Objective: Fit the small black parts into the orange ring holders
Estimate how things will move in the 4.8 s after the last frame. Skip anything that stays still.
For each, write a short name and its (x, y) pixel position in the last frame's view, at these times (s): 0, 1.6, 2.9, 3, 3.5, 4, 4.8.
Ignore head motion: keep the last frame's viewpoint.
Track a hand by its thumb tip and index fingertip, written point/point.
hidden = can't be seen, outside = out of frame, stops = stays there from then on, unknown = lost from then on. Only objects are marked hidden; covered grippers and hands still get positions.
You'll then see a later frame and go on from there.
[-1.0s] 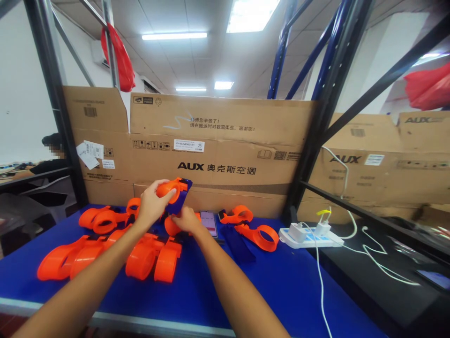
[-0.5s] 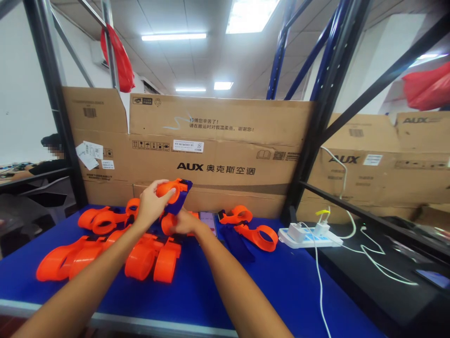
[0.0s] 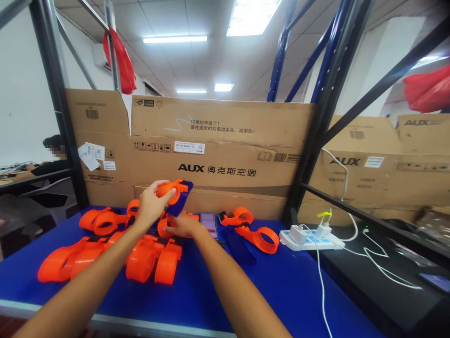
orange ring holder: (169, 191) (168, 191) (214, 252) (216, 255) (212, 259) stops
orange ring holder: (165, 226) hidden (175, 224) stops
left hand: (174, 189)/(169, 181) (172, 189)/(167, 182) (214, 223)/(214, 225) (213, 225)/(213, 228) stops

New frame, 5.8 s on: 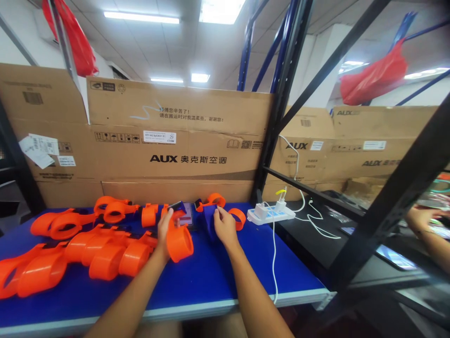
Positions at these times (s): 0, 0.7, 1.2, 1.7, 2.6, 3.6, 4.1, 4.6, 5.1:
orange ring holder: (180, 245) (182, 260) (183, 256) (184, 256) (186, 259) (182, 248) (183, 252) stops
right hand: (215, 209)/(210, 209) (215, 219)/(211, 215) (203, 230)/(203, 220) (199, 222)/(197, 215) (192, 228)/(187, 226) (195, 231)/(188, 219) (192, 234)/(188, 224) (193, 231)/(188, 222) (208, 211)/(207, 210)

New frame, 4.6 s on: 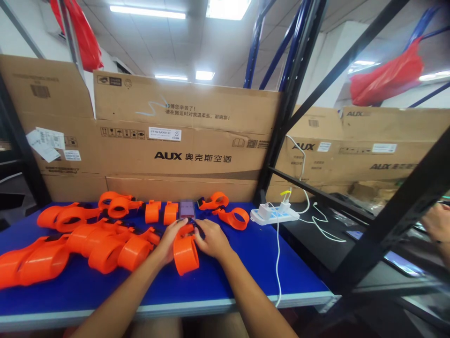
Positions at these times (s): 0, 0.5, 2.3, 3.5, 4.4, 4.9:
orange ring holder: (185, 252) (187, 251) (174, 242) (190, 257) (172, 243) (174, 245)
left hand: (188, 219)/(187, 220) (188, 218)/(188, 222) (174, 210)/(175, 222) (195, 226)/(194, 222) (175, 211)/(172, 221) (179, 213)/(175, 219)
right hand: (197, 229)/(191, 220) (212, 210)/(211, 209) (202, 221)/(199, 215) (198, 219)/(197, 219) (200, 230)/(198, 230) (192, 238)/(192, 232)

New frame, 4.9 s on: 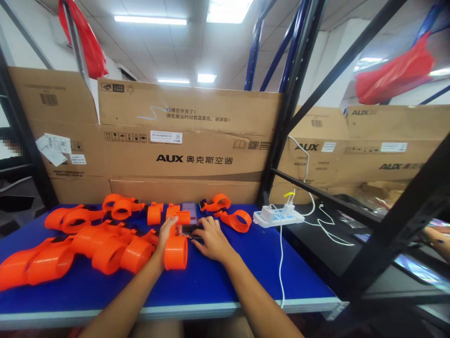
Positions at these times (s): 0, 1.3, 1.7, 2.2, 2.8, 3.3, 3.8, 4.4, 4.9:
orange ring holder: (176, 247) (199, 217) (190, 225) (171, 245) (163, 262) (154, 257) (144, 252) stops
orange ring holder: (138, 253) (138, 253) (143, 254) (144, 243) (167, 238) (179, 236) (206, 242) (205, 248) (192, 246)
left hand: (180, 215)/(176, 221) (191, 229)/(193, 217) (150, 269)/(164, 239) (140, 251)/(161, 225) (163, 250)/(180, 221) (175, 250)/(191, 222) (198, 245)/(183, 221) (189, 232)/(186, 224) (190, 216)/(191, 213)
right hand: (194, 240)/(193, 235) (200, 223)/(205, 207) (196, 230)/(194, 216) (176, 247)/(175, 237) (164, 279)/(161, 239) (186, 235)/(180, 233) (209, 212)/(206, 214) (205, 214)/(203, 212) (201, 222)/(201, 211)

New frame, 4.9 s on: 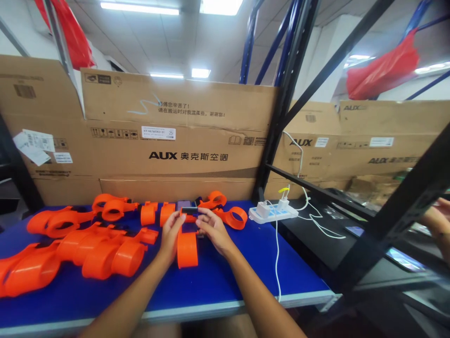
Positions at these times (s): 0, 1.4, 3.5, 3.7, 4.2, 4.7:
left hand: (185, 215)/(186, 212) (188, 217)/(188, 212) (180, 215)/(177, 224) (182, 216)/(178, 225) (184, 216)/(181, 223) (187, 218)/(185, 219)
right hand: (197, 220)/(197, 209) (199, 224)/(204, 234) (219, 220)/(217, 212) (215, 220)/(215, 215) (206, 228)/(208, 223) (197, 225)/(196, 211)

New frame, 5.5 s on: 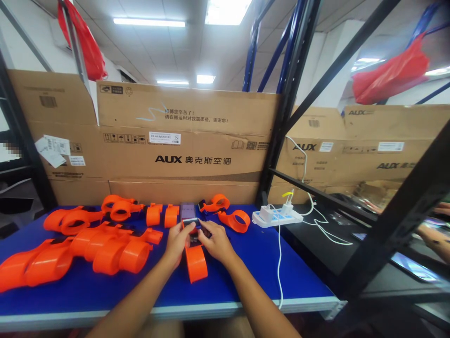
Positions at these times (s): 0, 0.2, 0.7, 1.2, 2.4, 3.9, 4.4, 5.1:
left hand: (195, 222)/(191, 229) (193, 220)/(192, 224) (194, 221)/(193, 223) (194, 222)/(194, 225) (195, 222)/(195, 223) (189, 218)/(187, 222) stops
right hand: (200, 229)/(194, 222) (200, 229)/(196, 218) (202, 233)/(197, 220) (200, 235)/(197, 223) (199, 230)/(197, 223) (213, 220)/(211, 222) (208, 220)/(207, 220) (217, 238)/(216, 230)

